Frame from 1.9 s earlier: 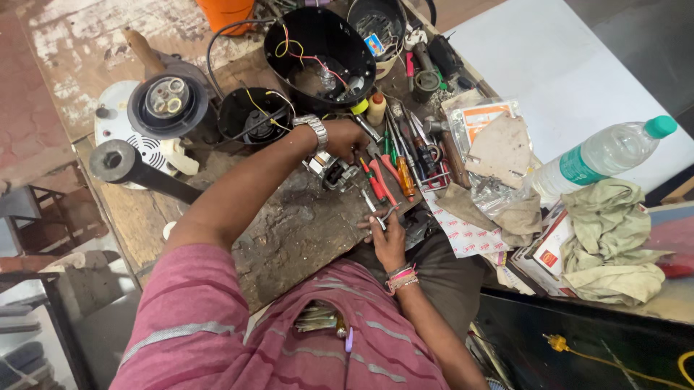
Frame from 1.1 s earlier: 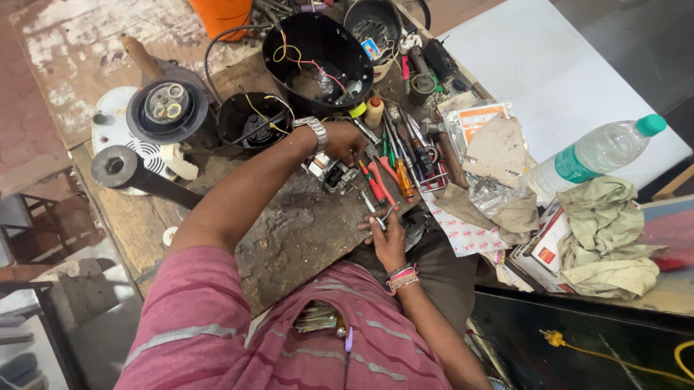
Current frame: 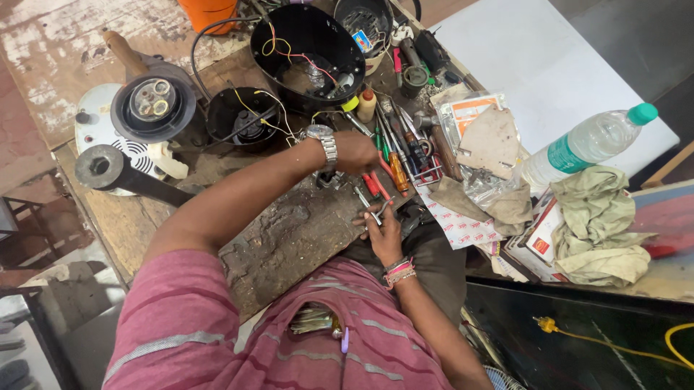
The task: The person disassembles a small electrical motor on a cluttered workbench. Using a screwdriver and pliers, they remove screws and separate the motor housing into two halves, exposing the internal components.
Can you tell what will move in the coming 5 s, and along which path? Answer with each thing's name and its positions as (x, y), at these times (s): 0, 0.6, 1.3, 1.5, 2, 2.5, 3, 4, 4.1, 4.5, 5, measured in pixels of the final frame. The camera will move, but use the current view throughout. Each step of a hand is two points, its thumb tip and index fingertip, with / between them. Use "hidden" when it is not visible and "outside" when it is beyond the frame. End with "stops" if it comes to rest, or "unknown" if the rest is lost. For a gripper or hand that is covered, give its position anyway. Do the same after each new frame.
metal T-handle socket wrench: (373, 212) (365, 214) (367, 198) (362, 184) (358, 184) stops
small electric motor with wires: (327, 168) (327, 168) (335, 154) stops
left hand: (368, 169)/(363, 169) (278, 200)/(278, 198) (351, 141)/(349, 134) (355, 138)/(354, 136) (356, 139)/(353, 134) (332, 169)/(355, 140) (330, 167)/(339, 138) stops
right hand: (368, 215)/(369, 210) (360, 216)/(362, 212) (367, 203)/(365, 192) (362, 184)/(358, 177) (362, 181)/(354, 179) (359, 186)/(351, 184) (361, 187)/(353, 183) (358, 183)/(349, 181) (358, 182)/(348, 192) (356, 181)/(347, 179) (360, 179)/(348, 180)

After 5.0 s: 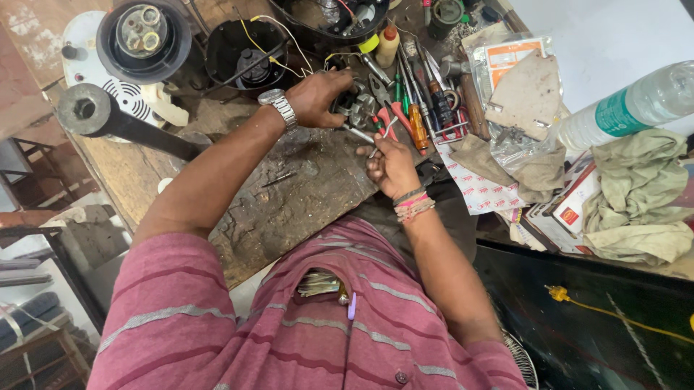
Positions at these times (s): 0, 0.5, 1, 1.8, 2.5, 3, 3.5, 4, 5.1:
metal T-handle socket wrench: (372, 140) (361, 150) (370, 137) (372, 143) (372, 133) (370, 141) (370, 137) (375, 137) (370, 135)
left hand: (344, 118)/(352, 87) (343, 134)/(364, 75) (339, 131)/(369, 88) stops
right hand: (379, 133)/(365, 133) (371, 153)/(359, 130) (370, 146)/(369, 141) (370, 152)/(393, 103) (373, 145)/(378, 127) (372, 145)/(411, 104) (373, 142)/(377, 126) (373, 155)/(381, 151) (375, 146)/(379, 132)

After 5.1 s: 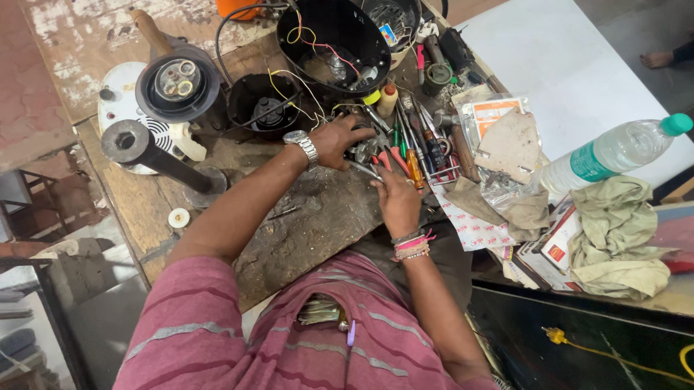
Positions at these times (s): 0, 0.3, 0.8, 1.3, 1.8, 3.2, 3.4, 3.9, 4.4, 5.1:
right hand: (376, 183)/(380, 171) (363, 189)/(369, 169) (378, 185)/(378, 160) (377, 184)/(404, 158) (371, 192)/(363, 173) (376, 181)/(375, 169) (371, 191)/(376, 176) (362, 185)/(373, 172) (377, 183)/(406, 152) (374, 184)/(370, 166)

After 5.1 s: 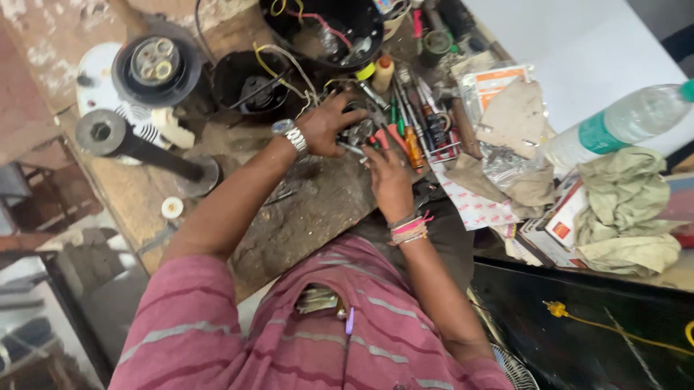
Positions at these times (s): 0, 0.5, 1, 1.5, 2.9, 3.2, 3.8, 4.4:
metal T-handle socket wrench: (360, 153) (367, 158) (357, 156) (367, 162) (369, 179) (370, 180) (377, 171) (370, 174)
small electric motor with wires: (349, 124) (345, 125) (343, 125) (344, 129) (338, 125) (339, 125) (334, 127) (340, 133)
left hand: (342, 154)/(368, 111) (339, 156)/(366, 114) (341, 157)/(364, 115) (339, 158)/(364, 118) (332, 157)/(332, 147) (333, 155)/(329, 150) (328, 158)/(286, 124) (334, 161)/(289, 117)
right hand: (370, 165)/(364, 146) (368, 162)/(400, 137) (349, 178)/(360, 150) (362, 165)/(369, 138) (375, 193)/(367, 189) (375, 194)/(367, 190) (382, 175)/(382, 170) (373, 180)/(377, 172)

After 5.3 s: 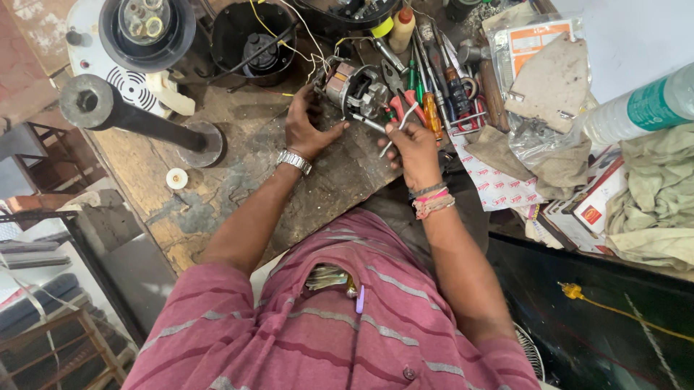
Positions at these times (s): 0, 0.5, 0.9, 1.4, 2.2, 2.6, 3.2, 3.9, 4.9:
right hand: (386, 128)/(386, 134) (400, 134)/(436, 105) (397, 127)/(402, 124) (394, 125)/(399, 127) (400, 130)/(400, 114) (390, 131)/(390, 114) (390, 137)/(385, 112) (378, 134)/(400, 99) (387, 142)/(389, 124)

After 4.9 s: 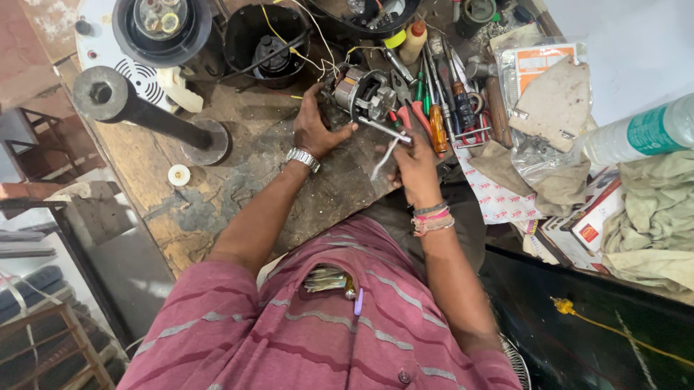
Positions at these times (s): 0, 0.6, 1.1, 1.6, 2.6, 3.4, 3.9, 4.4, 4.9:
metal T-handle socket wrench: (393, 134) (384, 131) (449, 127) (468, 133) hidden hidden hidden hidden hidden
left hand: (355, 126)/(319, 82) (357, 127)/(320, 83) (356, 127)/(321, 84) (355, 125)/(319, 82) (356, 126)/(319, 83) (354, 118)/(318, 75) (350, 135)/(343, 106) (363, 124)/(359, 113) (355, 123)/(356, 112)
right hand: (394, 148)/(396, 130) (388, 156)/(379, 133) (437, 141)/(434, 134) (399, 122)/(409, 107) (360, 121)/(394, 91) (370, 131)/(393, 99) (374, 128)/(394, 97) stops

